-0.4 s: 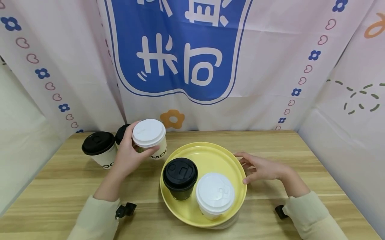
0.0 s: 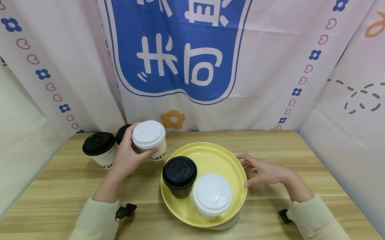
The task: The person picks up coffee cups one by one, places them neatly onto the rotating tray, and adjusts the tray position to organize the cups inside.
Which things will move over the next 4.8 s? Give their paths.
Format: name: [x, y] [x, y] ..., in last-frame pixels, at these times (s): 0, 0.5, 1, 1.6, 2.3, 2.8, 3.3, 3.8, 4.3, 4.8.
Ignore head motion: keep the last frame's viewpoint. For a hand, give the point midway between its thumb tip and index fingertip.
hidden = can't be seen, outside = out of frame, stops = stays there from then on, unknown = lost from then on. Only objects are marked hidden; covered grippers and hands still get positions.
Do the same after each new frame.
right hand: [233, 170] [235, 174] [236, 177] [238, 170] [224, 151] [221, 151] [224, 155] [229, 160] [232, 164] [235, 170]

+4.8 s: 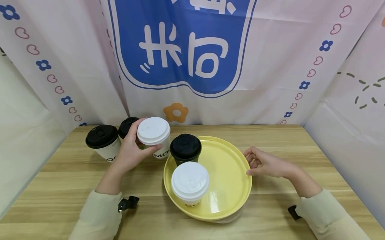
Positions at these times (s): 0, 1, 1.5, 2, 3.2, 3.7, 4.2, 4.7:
right hand: [239, 165] [238, 170] [240, 170] [237, 155] [224, 149] [226, 151] [230, 154] [231, 157]

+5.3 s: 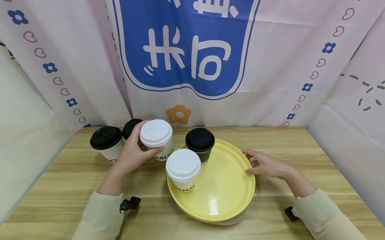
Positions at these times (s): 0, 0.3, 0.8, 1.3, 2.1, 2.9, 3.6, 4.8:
white coffee cup with white lid: [158, 141] [158, 141] [158, 141] [158, 141] [157, 141] [156, 141] hidden [150, 143]
right hand: [235, 162] [236, 163] [240, 169] [243, 168] [229, 149] [228, 151] [232, 155] [237, 159]

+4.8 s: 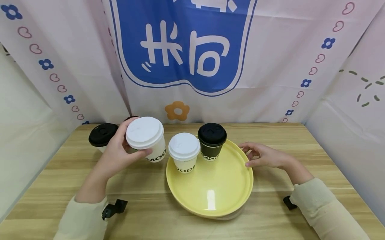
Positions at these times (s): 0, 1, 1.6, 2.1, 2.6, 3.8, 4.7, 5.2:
white coffee cup with white lid: [148, 141] [157, 159] [166, 168] [175, 173] [184, 177] [190, 180] stops
left hand: [140, 134] [150, 152] [159, 161] [169, 166] [178, 171] [185, 173] [161, 170] [143, 151]

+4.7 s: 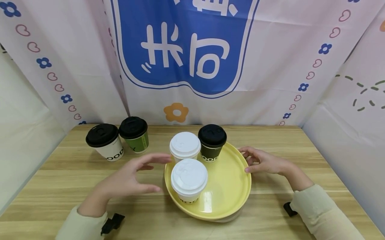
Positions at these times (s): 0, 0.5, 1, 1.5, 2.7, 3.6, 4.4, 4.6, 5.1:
white coffee cup with black lid: [106, 143] [106, 143] [106, 143] [106, 143] [107, 142] [100, 145] [113, 149] [117, 149] [128, 147]
left hand: [160, 172] [142, 152] [117, 125] [94, 121] [99, 134] [92, 136] [105, 141] [109, 141] [121, 141]

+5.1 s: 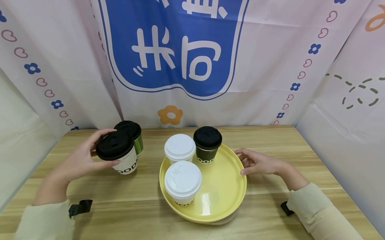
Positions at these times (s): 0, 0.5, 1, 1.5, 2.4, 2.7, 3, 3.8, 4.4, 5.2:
white coffee cup with white lid: [183, 183] [182, 182] [179, 180] [179, 179] [178, 179] [178, 179] [179, 178] [178, 176] [176, 175] [176, 173]
white coffee cup with black lid: [119, 153] [130, 152] [142, 152] stops
left hand: [114, 146] [125, 145] [137, 144] stops
right hand: [230, 163] [231, 166] [233, 170] [233, 171] [230, 157] [229, 158] [229, 159] [231, 163] [233, 167] [235, 164]

